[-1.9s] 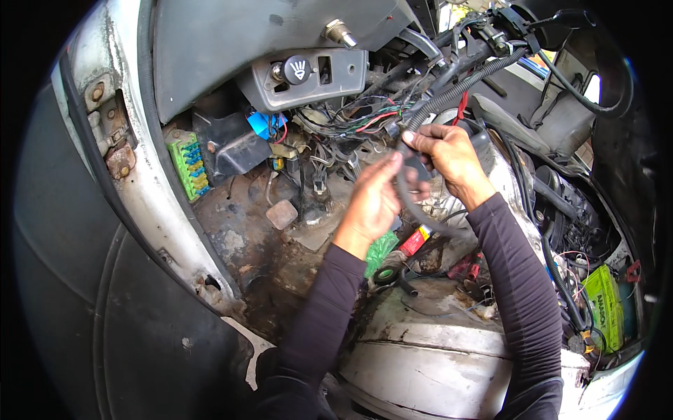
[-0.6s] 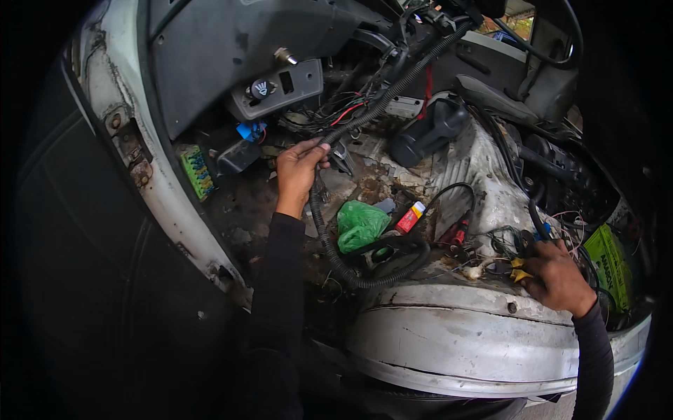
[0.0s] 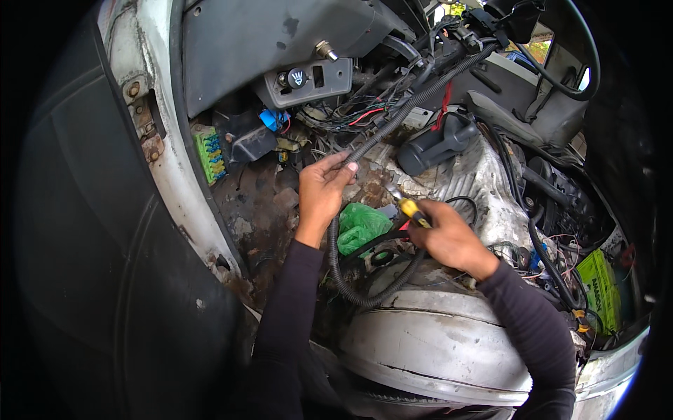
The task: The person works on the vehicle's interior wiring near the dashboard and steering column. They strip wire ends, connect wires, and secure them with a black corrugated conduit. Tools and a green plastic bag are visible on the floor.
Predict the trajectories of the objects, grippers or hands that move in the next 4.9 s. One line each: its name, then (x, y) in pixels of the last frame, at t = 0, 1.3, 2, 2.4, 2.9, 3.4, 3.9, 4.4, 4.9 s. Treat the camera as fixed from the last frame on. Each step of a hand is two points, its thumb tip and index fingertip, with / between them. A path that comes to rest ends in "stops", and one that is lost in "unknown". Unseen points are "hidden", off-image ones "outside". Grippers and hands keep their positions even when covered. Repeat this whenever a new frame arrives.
black corrugated conduit: (373, 140) (392, 137) (385, 139) (385, 136) (407, 113) (407, 113) (414, 90) (417, 83) (414, 82)
length of black corrugated conduit: (360, 300) (364, 301) (362, 302) (358, 312) (360, 334) (345, 331) hidden hidden hidden
yellow and black utility knife: (411, 210) (401, 200) (397, 197) (396, 196) (405, 219) (534, 269) stops
bundle of coloured wires: (364, 113) (364, 113) (364, 113) (364, 113) (364, 113) (364, 113) (381, 96) (383, 82) (372, 85)
left hand: (353, 165)/(350, 155) (375, 175)/(373, 168) (363, 165)/(368, 162) (358, 166)/(371, 167) (346, 189)/(356, 184) (376, 99)/(384, 90) (389, 102)/(392, 87) (379, 89)/(380, 75) (378, 92)/(378, 80)
right hand: (419, 236)/(415, 220) (392, 217)/(404, 209) (386, 211)/(393, 210) (387, 213)/(393, 206) (403, 233)/(414, 232) (503, 234)/(517, 224) (396, 110)/(395, 106) (411, 120)/(404, 111) (390, 108)/(385, 104)

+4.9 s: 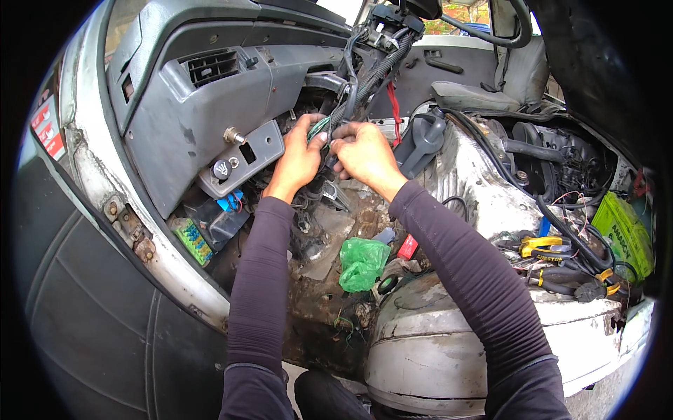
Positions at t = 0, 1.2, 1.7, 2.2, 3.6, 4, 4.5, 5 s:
black corrugated conduit: (349, 110) (350, 108) (349, 114) (334, 129) (344, 119) (335, 127) (330, 132) (324, 137)
bundle of coloured wires: (318, 127) (321, 123) (319, 125) (320, 128) (332, 137) (327, 140) (321, 149) (312, 153)
left hand: (324, 132)/(321, 120) (323, 135)/(322, 123) (317, 143)/(301, 137) (306, 135)/(305, 146) (330, 138)/(331, 135) (325, 140)/(325, 140) (321, 153)/(318, 145) (314, 158)/(311, 148)
right hand: (337, 145)/(333, 142) (338, 152)/(333, 142) (338, 157)/(329, 139) (313, 152)/(311, 152) (345, 147)/(353, 144) (344, 149)/(346, 137) (345, 160)/(340, 144) (339, 166)/(335, 148)

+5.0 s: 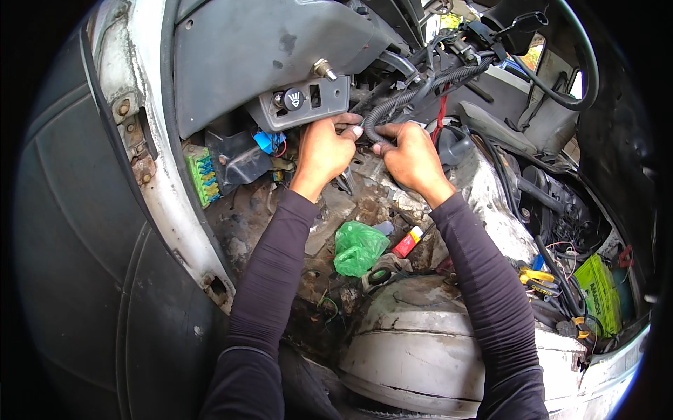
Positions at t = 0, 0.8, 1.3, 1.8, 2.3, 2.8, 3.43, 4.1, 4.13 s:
black corrugated conduit: (376, 113) (370, 120) (356, 133) (354, 125) (349, 124) (354, 109) stops
bundle of coloured wires: (354, 125) (348, 140) (342, 138) (342, 127) (335, 128) (339, 134) (344, 130) stops
left hand: (359, 130)/(357, 119) (349, 131)/(352, 124) (344, 129)/(344, 125) (344, 139)/(344, 120) (341, 135)/(339, 124) (344, 123)/(336, 108) (346, 129)/(341, 116) (346, 126)/(345, 126) (345, 126)/(345, 125)
right hand: (381, 146)/(380, 128) (355, 154)/(365, 141) (367, 132)/(360, 116) (361, 119)/(350, 107) (359, 131)/(349, 115) (342, 154)/(369, 135) (366, 131)/(360, 118) (357, 126)/(357, 115) (357, 126)/(357, 115)

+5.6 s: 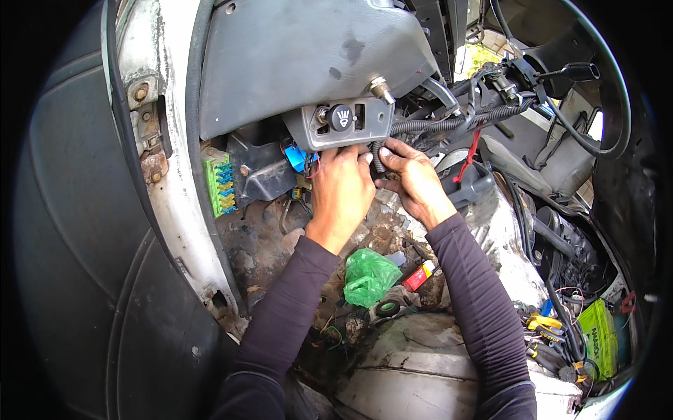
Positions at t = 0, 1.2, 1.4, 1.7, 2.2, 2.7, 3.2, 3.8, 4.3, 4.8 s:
black corrugated conduit: (391, 131) (382, 142) (383, 140) (385, 139) (382, 143) (385, 148) (389, 145) stops
left hand: (367, 159)/(363, 153) (366, 162)/(360, 161) (365, 159)/(355, 163) (371, 165)/(365, 166) (365, 167)/(354, 162) (353, 160)/(345, 136) (371, 142)/(369, 139) (375, 162)/(369, 148) (382, 159)/(371, 142) (385, 154)/(376, 141)
right hand: (382, 150)/(378, 143) (376, 156)/(372, 152) (375, 156)/(371, 151) (377, 153)/(369, 143) (375, 158)/(369, 150) (376, 164)/(370, 155) (365, 173)/(384, 156) (392, 169)/(391, 154) (392, 167)/(399, 151) (402, 178)/(405, 153)

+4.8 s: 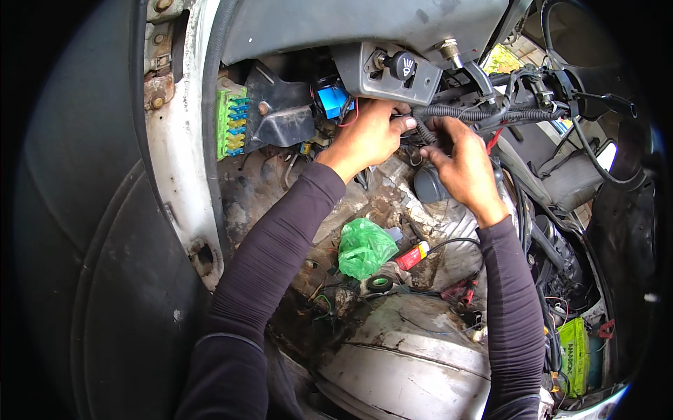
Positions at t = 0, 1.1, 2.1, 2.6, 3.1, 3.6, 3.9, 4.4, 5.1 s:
black corrugated conduit: (423, 113) (431, 124) (424, 121) (429, 122) (432, 125) (437, 128) (443, 123) (452, 124) (458, 125)
bundle of coloured wires: (403, 117) (404, 124) (403, 122) (410, 125) (410, 129) (416, 126) (417, 123) (432, 125) (433, 128)
left hand: (412, 124)/(403, 109) (411, 137)/(405, 127) (412, 139)/(406, 118) (409, 127)/(407, 123) (418, 141)/(413, 127) (422, 141)/(411, 124) (424, 139)/(412, 128) (433, 137)/(421, 128) (433, 147)/(422, 134)
right hand: (425, 151)/(432, 127) (429, 128)/(422, 144) (428, 142)/(420, 137) (414, 150)/(419, 137) (417, 160)/(421, 142) (420, 170)/(425, 152) (424, 133)/(433, 149) (435, 144)/(435, 152) (450, 151)/(447, 134)

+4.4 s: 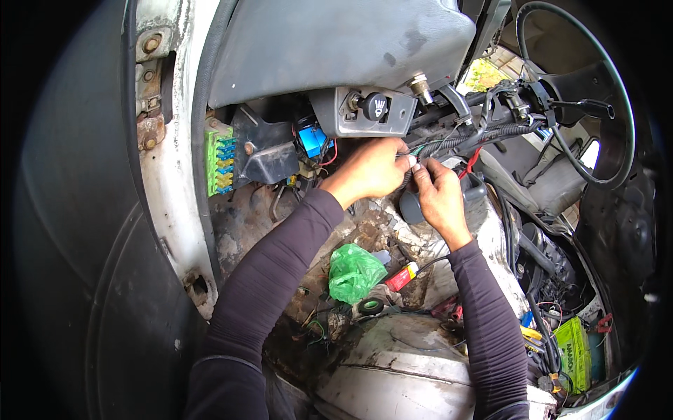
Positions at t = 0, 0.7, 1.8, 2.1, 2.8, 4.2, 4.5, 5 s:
black corrugated conduit: (431, 148) (437, 149) (416, 148) (419, 157) (419, 158) (439, 154) (434, 155) (433, 157)
bundle of coloured wires: (410, 152) (411, 155) (403, 155) (405, 155) (405, 159) (419, 153) (419, 153) (431, 143)
left hand: (413, 162)/(401, 154) (413, 172)/(403, 159) (408, 169)/(404, 151) (411, 175)/(400, 159) (398, 166)/(409, 135) (430, 175)/(423, 162) (429, 166)/(418, 157) (424, 165)/(413, 155)
right hand: (416, 169)/(416, 176) (430, 175)/(427, 158) (426, 158)/(421, 142) (434, 165)/(424, 147) (428, 168)/(435, 145) (435, 194)/(431, 181) (426, 194)/(422, 179) (440, 172)/(432, 147)

